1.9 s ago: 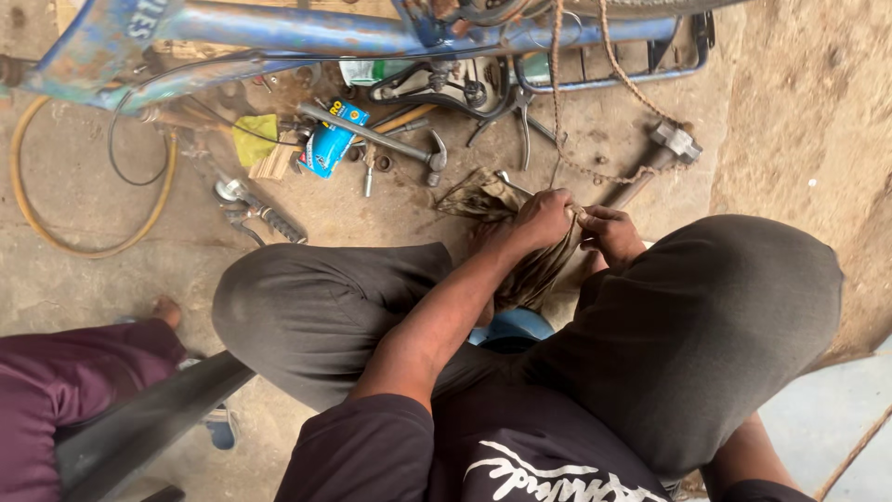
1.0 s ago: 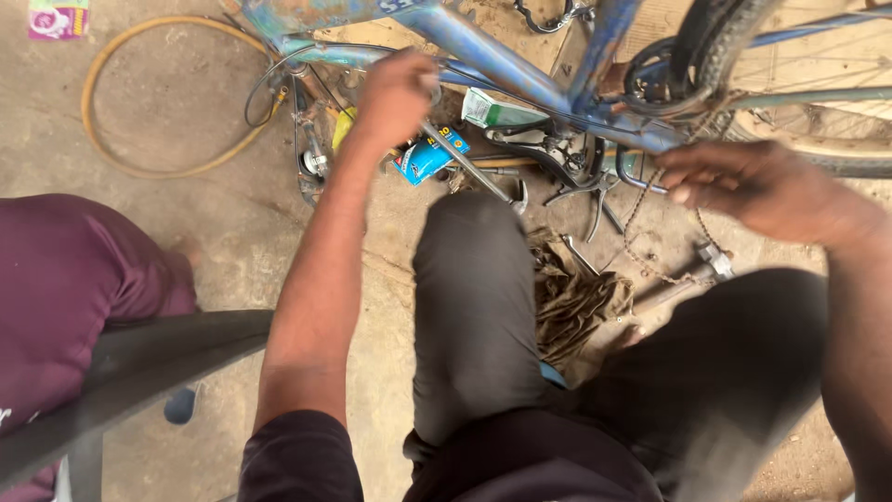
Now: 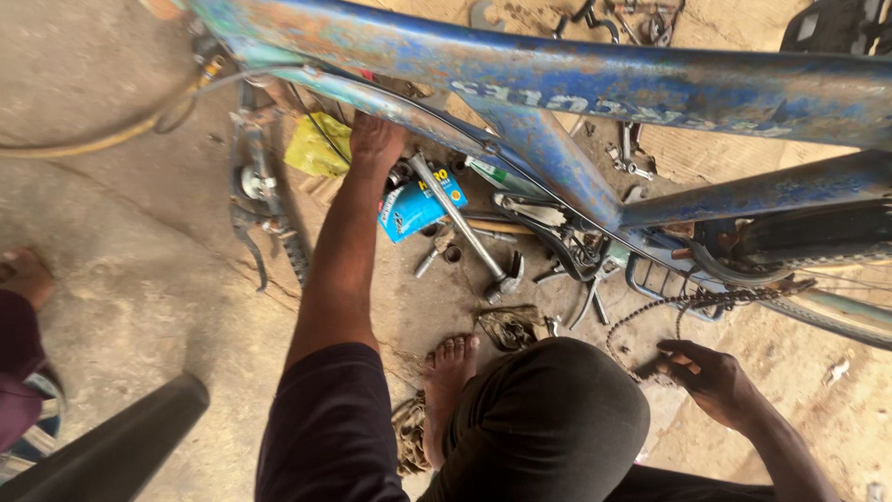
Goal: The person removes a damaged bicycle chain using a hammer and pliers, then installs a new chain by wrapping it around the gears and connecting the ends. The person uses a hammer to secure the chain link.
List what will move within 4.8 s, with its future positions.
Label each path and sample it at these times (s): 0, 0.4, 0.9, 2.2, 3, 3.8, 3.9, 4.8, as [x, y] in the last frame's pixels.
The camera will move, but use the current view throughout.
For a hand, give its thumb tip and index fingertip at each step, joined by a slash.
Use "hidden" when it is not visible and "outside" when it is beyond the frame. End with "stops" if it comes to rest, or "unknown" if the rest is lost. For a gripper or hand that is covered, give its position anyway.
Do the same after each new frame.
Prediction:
rusty old bicycle chain: [648, 310] [648, 310] [648, 310] [648, 310] [648, 310] [648, 310] [648, 310] [614, 267]
blue Hero cardboard box: [421, 204] [421, 204] [434, 209] [442, 215] stops
left hand: [401, 117]/[401, 106] [380, 138]/[381, 126] [399, 196]/[407, 165] [365, 141]/[363, 145] [369, 153]/[362, 149] [694, 318]/[676, 316] [789, 364]/[766, 363] [595, 355]/[590, 348]
right hand: [669, 370]/[662, 347] [672, 367]/[664, 343] [683, 372]/[674, 349] [683, 384]/[680, 367] [684, 384]/[680, 368] [783, 403]/[795, 384] [816, 435]/[836, 419] [590, 359]/[597, 363]

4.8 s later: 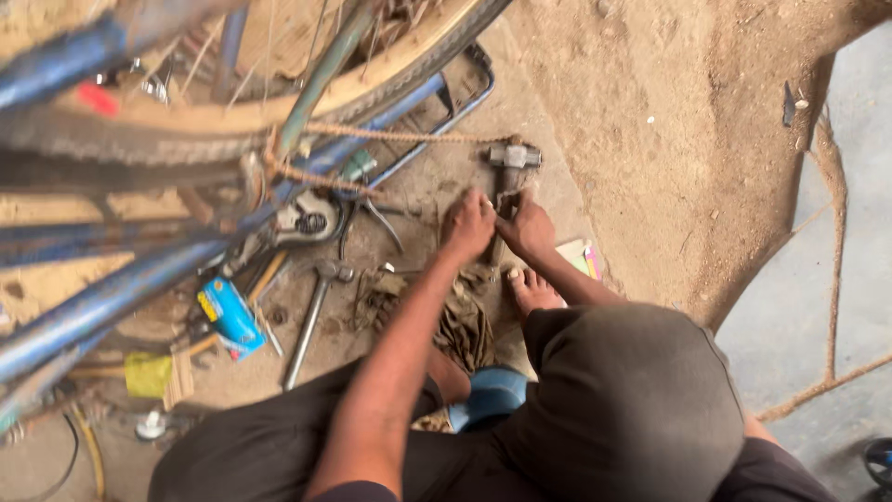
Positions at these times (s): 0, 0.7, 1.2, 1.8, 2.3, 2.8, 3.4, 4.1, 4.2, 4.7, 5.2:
rusty old bicycle chain: [411, 138] [427, 140] [434, 159] [433, 157] [434, 156] [435, 160] [434, 158] stops
wooden-handled club hammer: [510, 176] [536, 177] [600, 219] [618, 208] [606, 219] [575, 208] [601, 227] stops
left hand: [488, 210]/[482, 208] [497, 190]/[500, 196] [482, 180]/[482, 184] [504, 205]/[494, 184] [496, 201]/[495, 198] [497, 200]/[497, 196] [492, 200]/[495, 201] stops
right hand: [496, 212]/[515, 200] [555, 213]/[560, 197] [626, 239]/[628, 221] [588, 204]/[584, 190] [621, 229]/[623, 228] [568, 228]/[573, 221] [621, 205]/[625, 212] [610, 124]/[613, 135] [608, 126]/[615, 140] [515, 206]/[522, 195] [511, 202]/[511, 195]

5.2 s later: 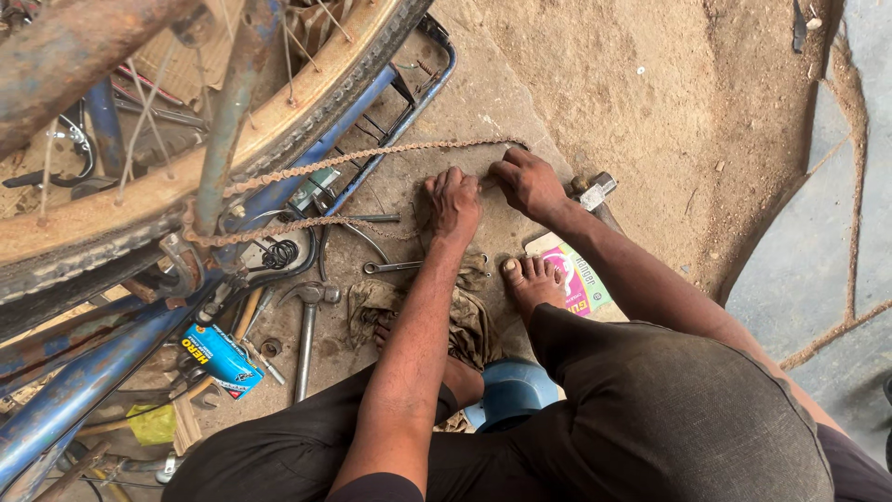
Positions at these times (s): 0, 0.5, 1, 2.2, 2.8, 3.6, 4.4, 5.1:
rusty old bicycle chain: [397, 148] [401, 145] [399, 145] [332, 235] [319, 238] [335, 203] [335, 176] [343, 165]
wooden-handled club hammer: [604, 206] [600, 212] [529, 204] [565, 205] stops
left hand: [474, 185]/[474, 184] [469, 184]/[474, 186] [472, 184]/[474, 187] [437, 285]/[435, 277] [354, 270]/[352, 238] [386, 242]/[381, 219] [407, 209]/[405, 210] [372, 171]/[392, 189]
right hand: [495, 182]/[495, 175] [584, 229]/[615, 204] [524, 215]/[529, 184] [455, 296]/[404, 211] [389, 271]/[381, 241] [406, 225]/[395, 205] [412, 218]/[424, 215] [390, 184]/[395, 178]

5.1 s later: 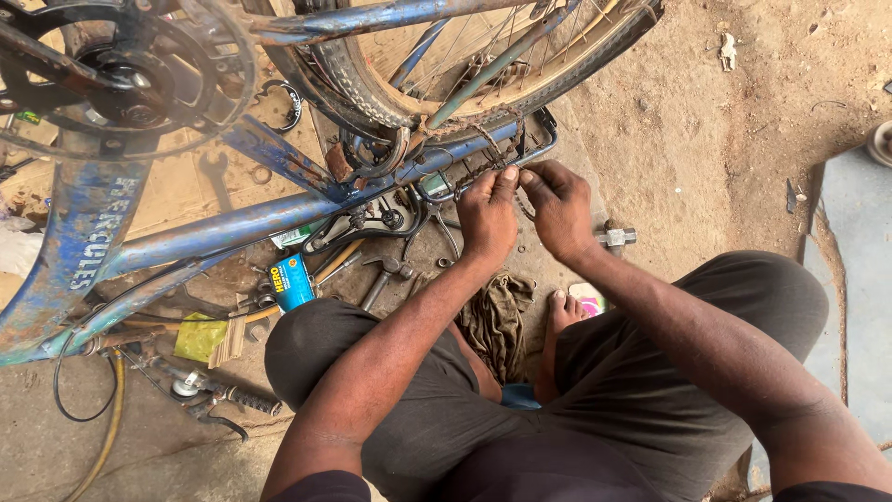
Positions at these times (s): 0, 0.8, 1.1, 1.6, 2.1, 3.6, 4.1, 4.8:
rusty old bicycle chain: [495, 156] [507, 157] [528, 158] [591, 125] [726, 239] [660, 177] stops
blue Hero cardboard box: [291, 283] [291, 283] [291, 283] [291, 283] [291, 283] [295, 282] [267, 300] [556, 187]
left hand: [511, 165]/[513, 186] [467, 129]/[472, 128] [390, 128]/[405, 107] [5, 270]/outside [428, 84]/[429, 62] [329, 292]/[275, 288] [280, 312]/[285, 302] [555, 252]/[520, 145]
right hand: [523, 173]/[520, 177] [564, 144]/[554, 150] [637, 111]/[630, 115] [823, 48]/[828, 45] [863, 233]/[886, 227] [554, 243]/[549, 225] [554, 229]/[548, 210] [593, 143]/[578, 86]

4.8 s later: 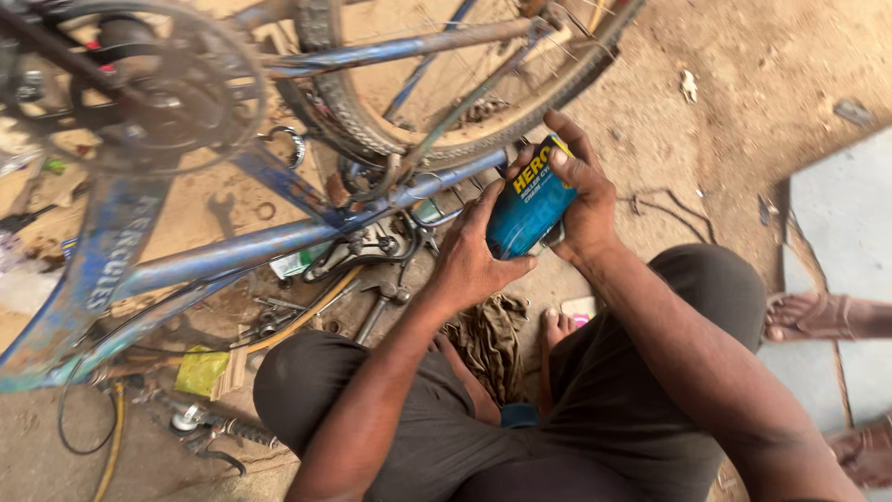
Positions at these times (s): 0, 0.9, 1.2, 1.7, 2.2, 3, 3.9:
blue Hero cardboard box: [531, 199] [536, 204] [535, 200] [719, 81] [698, 79] stops
new dark steel bicycle chain: hidden hidden hidden [500, 214] [529, 244] [491, 217] [498, 173]
clear plastic wrapper: hidden hidden hidden [504, 214] [526, 240] [488, 212] [493, 164]
left hand: [536, 260]/[498, 166] [488, 206]/[520, 206] [479, 205]/[514, 229] [468, 201]/[468, 202] [482, 221]/[479, 242] [465, 209]/[438, 224] [461, 192]/[442, 182]
right hand: [556, 156]/[544, 113] [514, 171]/[552, 118] [498, 214]/[550, 112] [603, 121]/[662, 62] [524, 259]/[542, 267] [493, 253]/[491, 245] [498, 206]/[498, 190]

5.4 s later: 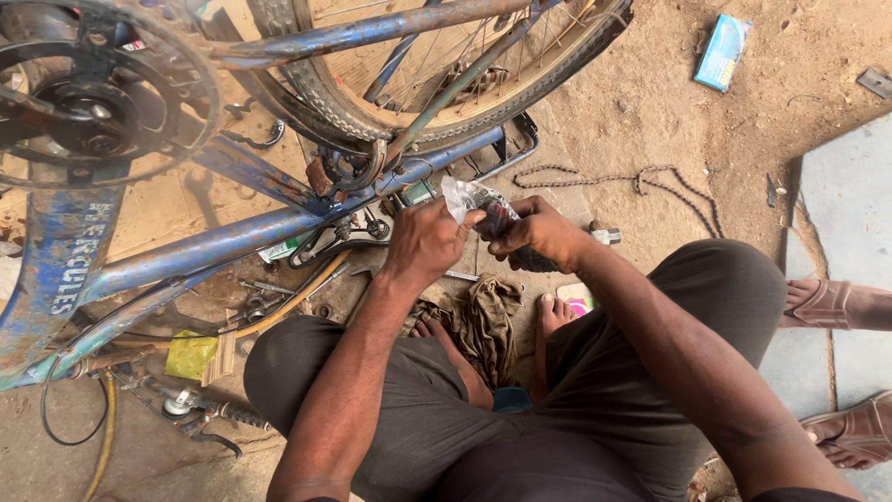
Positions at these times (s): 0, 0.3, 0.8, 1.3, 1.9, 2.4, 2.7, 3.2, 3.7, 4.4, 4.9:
new dark steel bicycle chain: [502, 223] [485, 216] [512, 219] [475, 200] [476, 196] [449, 177] [470, 189] [472, 189] [463, 180] [457, 178] [439, 175]
clear plastic wrapper: [485, 212] [497, 224] [508, 189] [462, 187] [450, 178] [785, 43] [681, 118] stops
left hand: [473, 213]/[461, 221] [535, 249]/[515, 263] [479, 195]/[477, 200] [426, 171]/[456, 163] [422, 177]/[451, 157] [376, 167]/[427, 141] [382, 180]/[456, 142] [381, 182]/[469, 145] [358, 183]/[462, 137] [360, 183]/[454, 143] [362, 181]/[465, 153]
right hand: [495, 248]/[496, 236] [491, 238]/[494, 230] [501, 217]/[486, 201] [504, 206]/[492, 203] [535, 189]/[536, 202] [777, 92]/[752, 75] [538, 165]/[538, 147] [549, 168]/[550, 143] [543, 164]/[536, 138] [508, 232]/[494, 178] [501, 218]/[469, 184]

